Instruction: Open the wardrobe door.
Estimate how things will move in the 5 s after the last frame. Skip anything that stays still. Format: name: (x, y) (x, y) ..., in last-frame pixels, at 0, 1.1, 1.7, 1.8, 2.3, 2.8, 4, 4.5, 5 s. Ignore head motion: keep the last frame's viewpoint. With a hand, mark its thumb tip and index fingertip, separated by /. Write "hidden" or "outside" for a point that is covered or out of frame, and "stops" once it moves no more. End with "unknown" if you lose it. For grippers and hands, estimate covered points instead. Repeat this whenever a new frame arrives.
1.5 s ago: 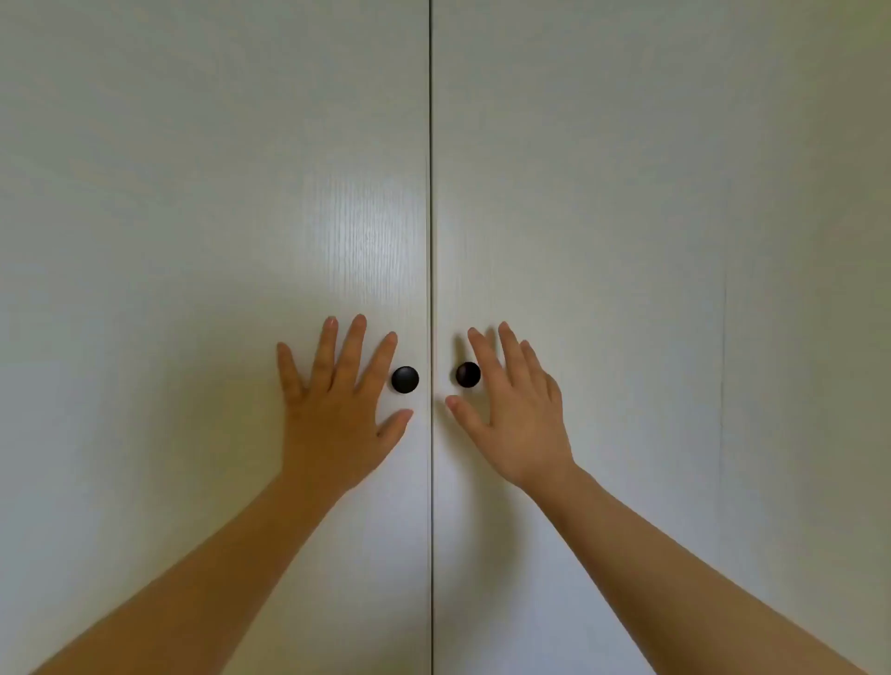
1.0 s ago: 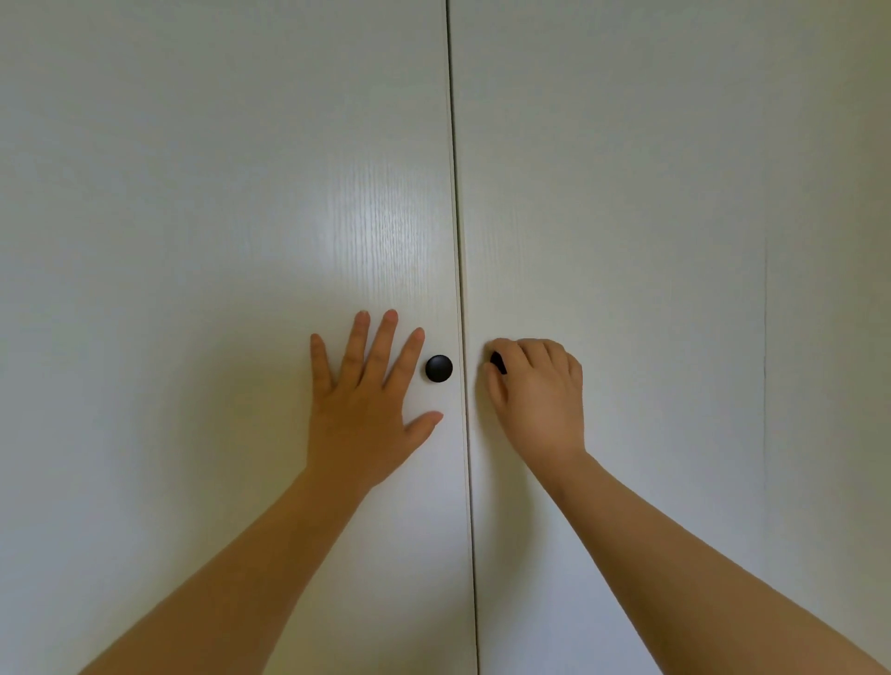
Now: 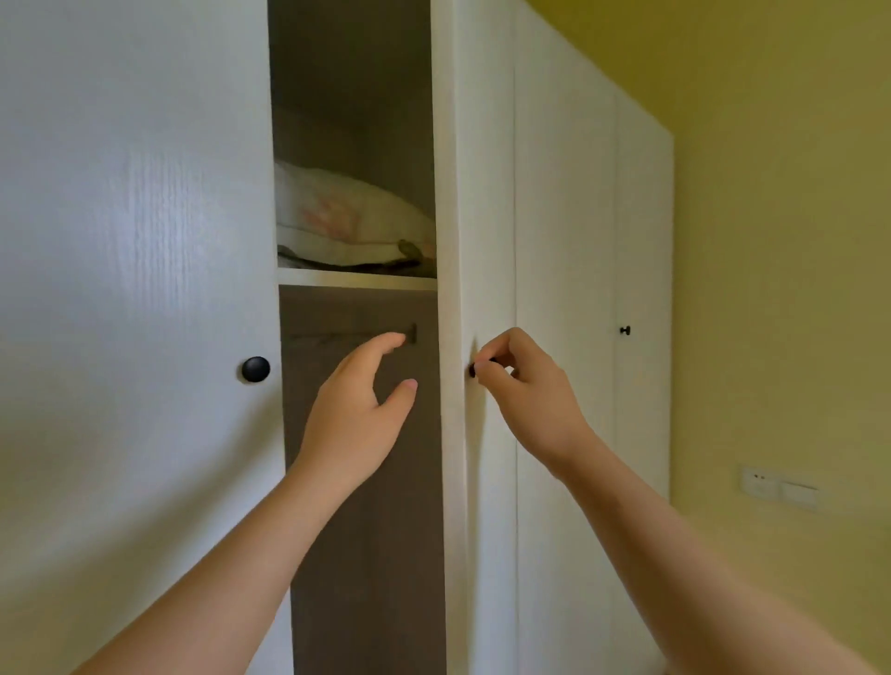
white wardrobe door with black knob: (480, 404) (662, 339) (687, 332) (687, 332) (687, 332) (687, 332) hidden hidden hidden
white wardrobe door with black knob: (139, 341) (139, 341) (139, 341) (139, 341) (139, 341) outside outside hidden hidden
left hand: (410, 370)/(404, 320) (762, 392)/(731, 337) (729, 393)/(709, 335) (691, 376)/(683, 330) (421, 369)/(425, 360) (265, 395)/(259, 372) (84, 499)/(77, 363) unknown
right hand: (481, 354)/(474, 363) (805, 376)/(778, 354) (822, 348)/(828, 305) (793, 345)/(782, 295) (496, 363)/(469, 358) (336, 392)/(310, 386) (166, 465)/(125, 500) unknown

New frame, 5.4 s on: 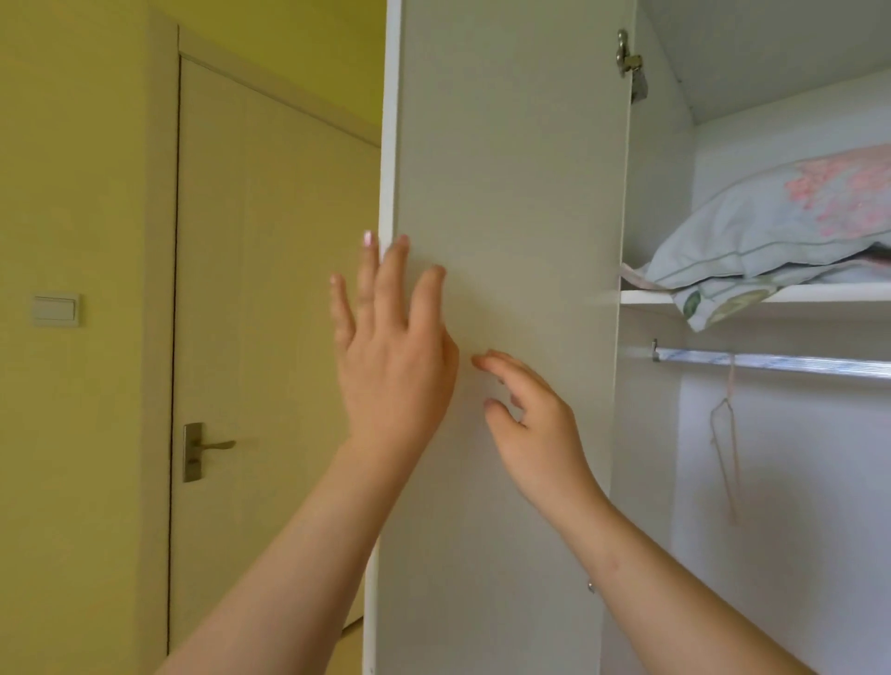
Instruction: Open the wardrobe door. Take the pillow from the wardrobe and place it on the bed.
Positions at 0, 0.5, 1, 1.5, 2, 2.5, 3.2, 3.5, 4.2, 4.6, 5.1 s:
floral pillow: (800, 216) (800, 216) (800, 216) outside outside outside outside outside outside outside outside
floral pillow-like quilt: (766, 288) (766, 288) (766, 288) (766, 288) (766, 288) (766, 288) (766, 288) outside outside stops
left hand: (418, 335)/(426, 278) (729, 317)/(743, 288) (884, 224)/outside outside outside outside (884, 175)/(836, 122) (889, 254)/(856, 162) outside/(832, 195) outside outside
right hand: (489, 399)/(463, 352) (791, 331)/(769, 300) outside outside outside outside outside outside outside outside outside

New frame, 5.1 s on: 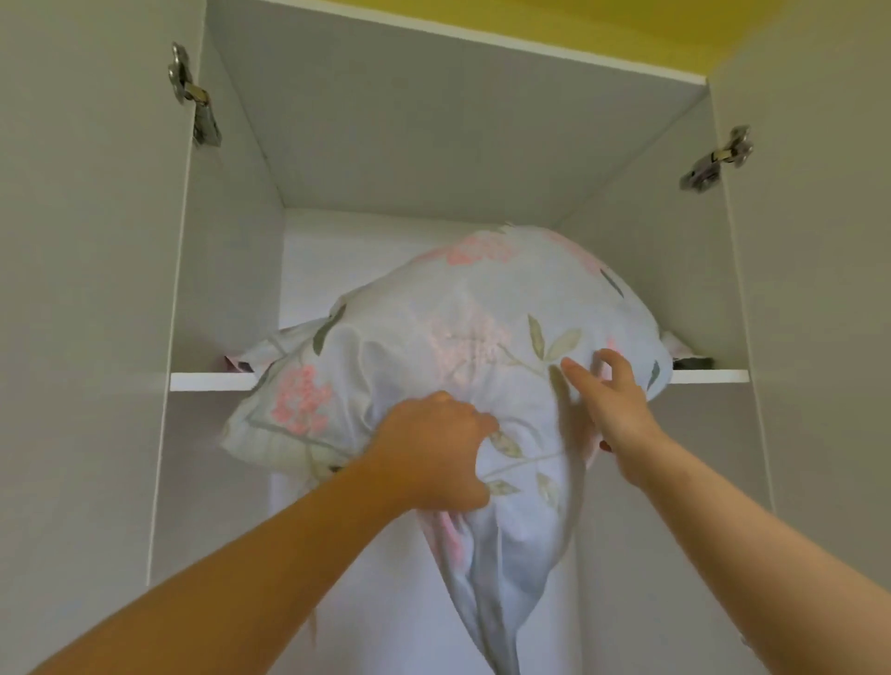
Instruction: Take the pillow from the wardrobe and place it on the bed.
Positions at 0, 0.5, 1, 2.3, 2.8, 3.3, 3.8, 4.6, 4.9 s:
floral pillow: (473, 376) (487, 406) (548, 348) outside hidden hidden hidden hidden hidden
left hand: (483, 456)/(504, 404) (491, 340)/(455, 334) (509, 362)/(468, 334) (575, 536)/(572, 563) outside unknown
right hand: (563, 356)/(591, 345) (566, 380)/(583, 369) (594, 304)/(654, 300) outside unknown

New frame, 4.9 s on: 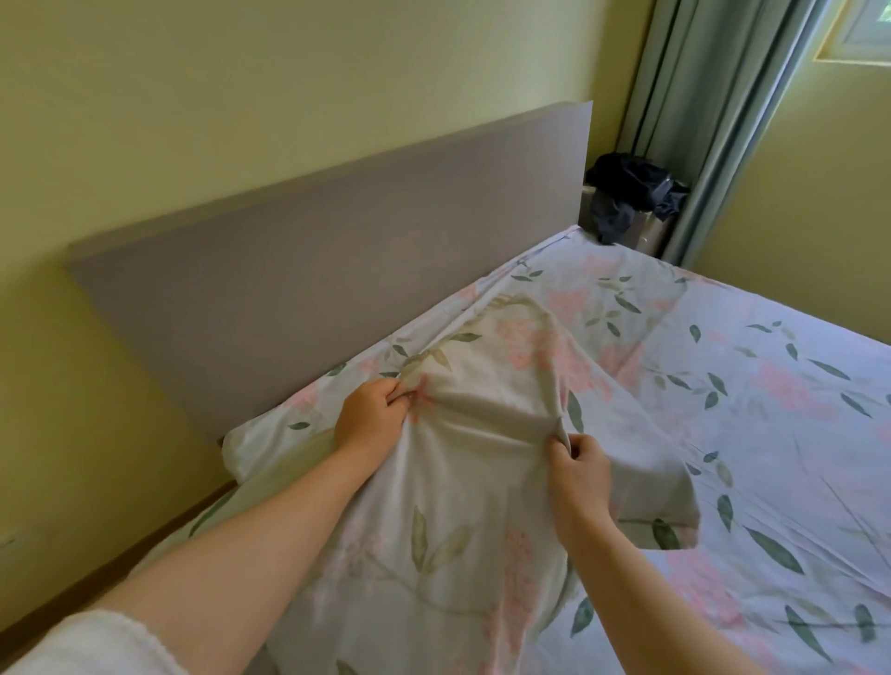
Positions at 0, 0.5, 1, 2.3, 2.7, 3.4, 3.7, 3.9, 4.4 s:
floral pillow: (452, 494) (419, 432) (414, 374) (436, 387) (417, 398) (415, 397) (426, 396) stops
left hand: (409, 386)/(398, 413) (380, 318)/(372, 337) (372, 279)/(368, 285) (335, 378)/(335, 382) (295, 402)/(284, 401) (312, 438)/(314, 432) (354, 478)/(361, 468) (355, 528)/(362, 520) outside
right hand: (557, 433)/(549, 446) (495, 358)/(488, 369) (457, 306)/(447, 310) (410, 417)/(410, 430) (384, 466)/(396, 484) (394, 511)/(396, 518) (422, 536)/(417, 533) (417, 563)/(414, 564) outside

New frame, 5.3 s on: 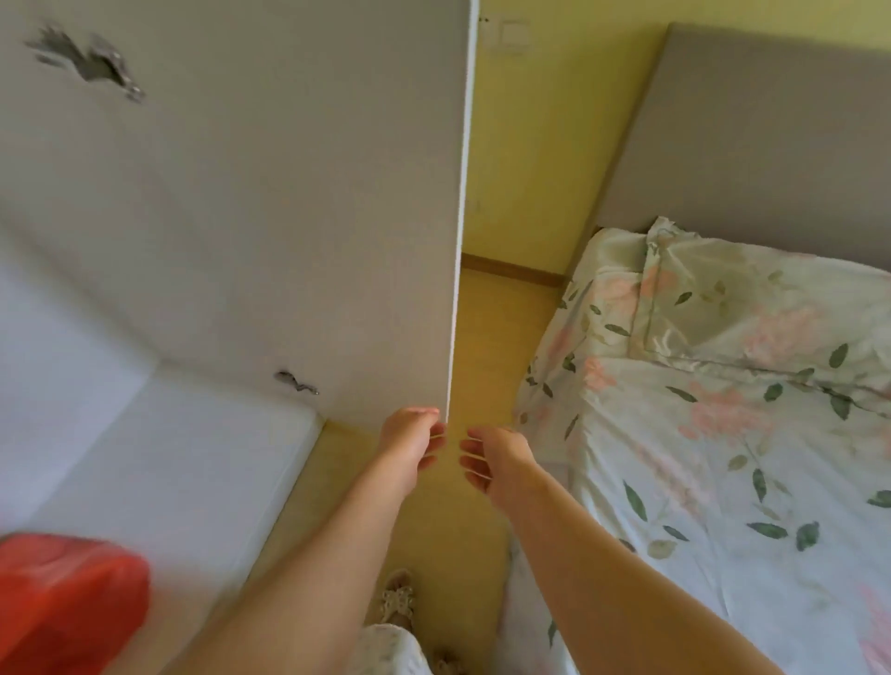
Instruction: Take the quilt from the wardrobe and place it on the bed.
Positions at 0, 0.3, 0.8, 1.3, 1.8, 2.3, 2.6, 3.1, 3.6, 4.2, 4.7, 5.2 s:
left hand: (436, 412)/(444, 411) (242, 377)/(252, 369) unknown
right hand: (470, 436)/(463, 433) (314, 386)/(305, 388) outside unknown

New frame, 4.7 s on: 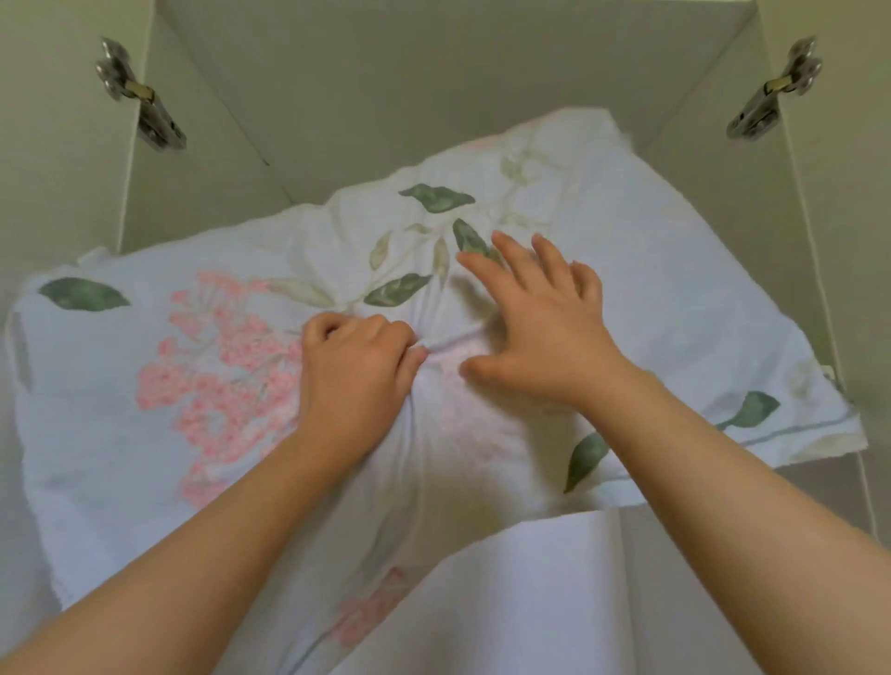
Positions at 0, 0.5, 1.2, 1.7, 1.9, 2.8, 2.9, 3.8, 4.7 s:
floral pillow-like quilt: (418, 362) (424, 391) outside outside hidden hidden hidden hidden hidden
left hand: (417, 343)/(395, 351) (401, 337)/(381, 355) (455, 639)/(428, 622) outside outside unknown
right hand: (462, 353)/(457, 242) (436, 330)/(453, 340) (464, 644)/(502, 638) outside outside unknown

